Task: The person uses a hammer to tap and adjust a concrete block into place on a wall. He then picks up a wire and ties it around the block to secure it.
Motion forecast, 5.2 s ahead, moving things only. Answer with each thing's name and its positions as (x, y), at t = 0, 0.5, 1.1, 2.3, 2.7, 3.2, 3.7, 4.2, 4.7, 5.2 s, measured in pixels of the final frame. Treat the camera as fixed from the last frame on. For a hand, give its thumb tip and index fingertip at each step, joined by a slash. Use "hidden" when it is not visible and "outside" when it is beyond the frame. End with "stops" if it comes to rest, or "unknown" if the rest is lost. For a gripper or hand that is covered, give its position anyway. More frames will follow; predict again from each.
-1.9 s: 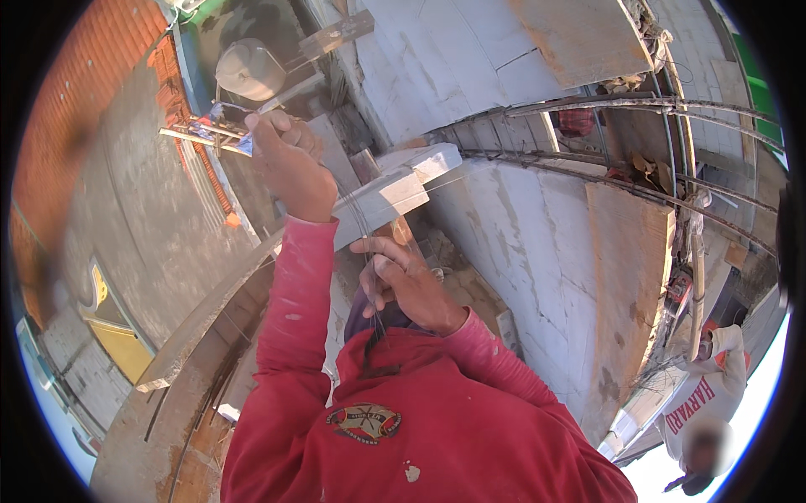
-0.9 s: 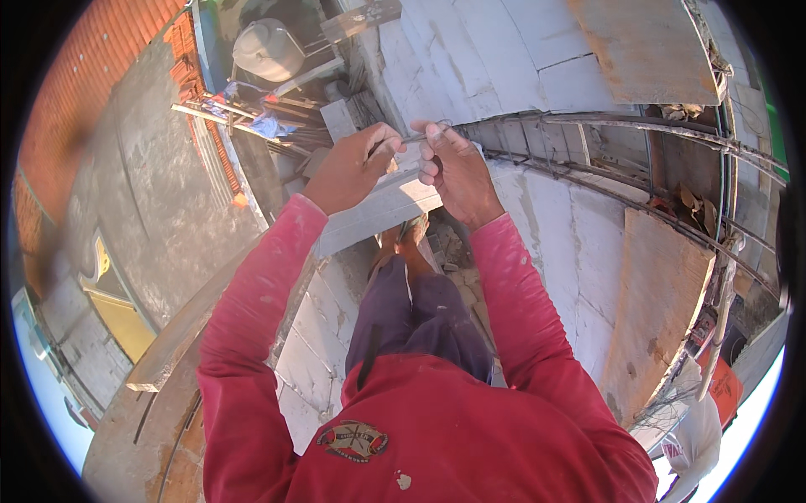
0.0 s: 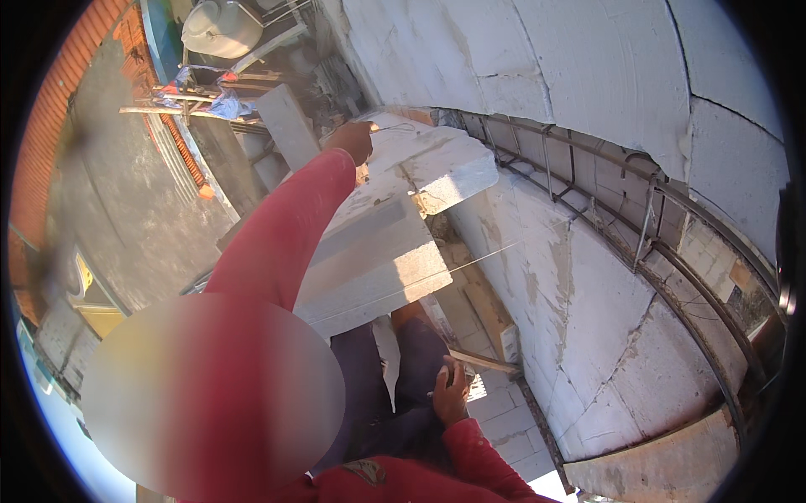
thin metal tie wire: (393, 127) (422, 123) (446, 120) (439, 126) (434, 119) (441, 119) (442, 110) (447, 115) (441, 110) (446, 115)
left hand: (364, 140)/(370, 132) (405, 130)/(414, 127) (434, 129)/(441, 118) (426, 132)/(437, 128) (426, 127)/(435, 124) (426, 125)/(431, 125) (430, 111)/(434, 108) (442, 114)/(440, 113) (431, 114)/(436, 109) (439, 116)/(439, 111)

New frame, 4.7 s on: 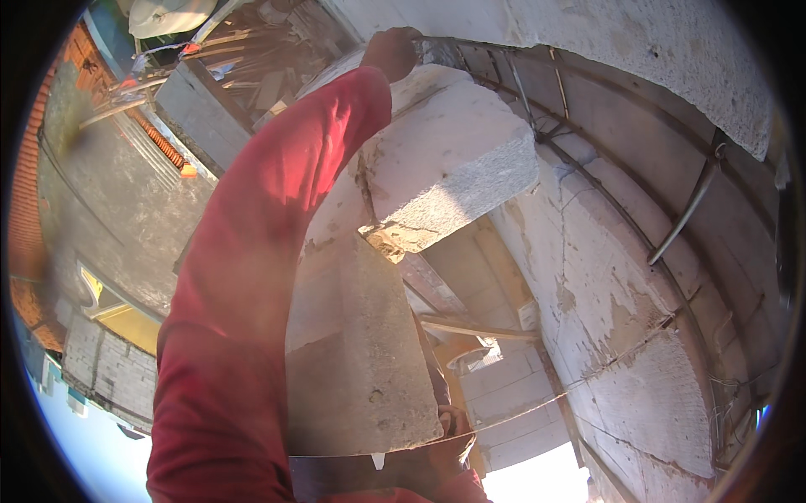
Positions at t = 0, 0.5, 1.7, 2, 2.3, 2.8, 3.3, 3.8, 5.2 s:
thin metal tie wire: (426, 41) (434, 48) (432, 45) (429, 37) (456, 46) (437, 41) (419, 50) (430, 48) hidden
left hand: (411, 49)/(418, 41) (422, 52)/(422, 44) (420, 47)/(419, 45) (424, 43)/(427, 40) (434, 41)/(435, 44) (427, 54)/(433, 49) (408, 56)/(407, 50) (413, 44)/(410, 42) (440, 54)/(438, 43)

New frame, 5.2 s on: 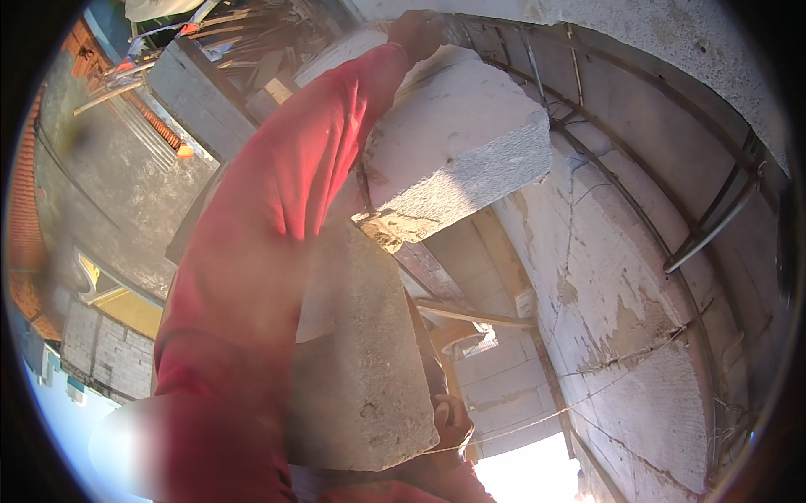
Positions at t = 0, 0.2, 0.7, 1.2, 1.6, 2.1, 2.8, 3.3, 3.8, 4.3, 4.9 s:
left hand: (445, 33)/(444, 22) (432, 20)/(427, 23) (422, 20)/(429, 15) (415, 23)/(423, 19) (413, 24)/(438, 16) (427, 44)/(440, 29) (423, 39)/(451, 29) (423, 34)/(451, 25) (428, 33)/(458, 22) (430, 34)/(451, 26) (430, 32)/(451, 26)

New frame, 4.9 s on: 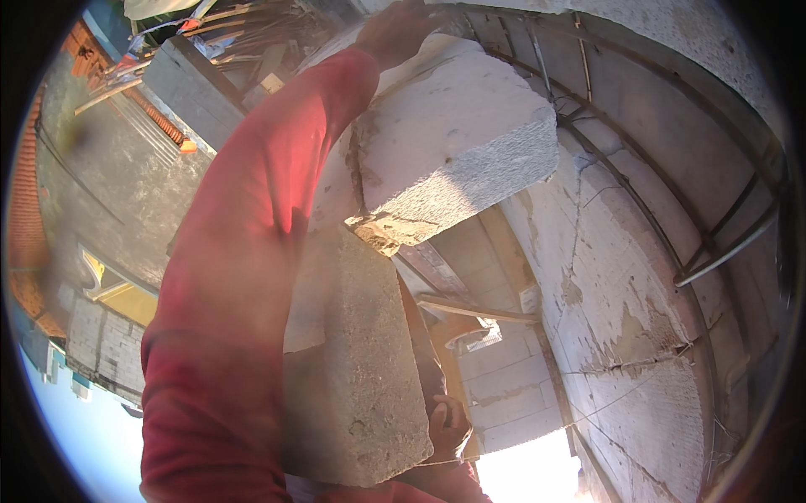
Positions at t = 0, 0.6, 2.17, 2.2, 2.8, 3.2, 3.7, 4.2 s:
left hand: (426, 23)/(448, 16) (419, 20)/(445, 15) (453, 34)/(451, 12) (453, 33)/(451, 11) (458, 27)/(438, 13) (452, 24)/(426, 16) (458, 23)/(447, 12) (453, 20)/(445, 16)

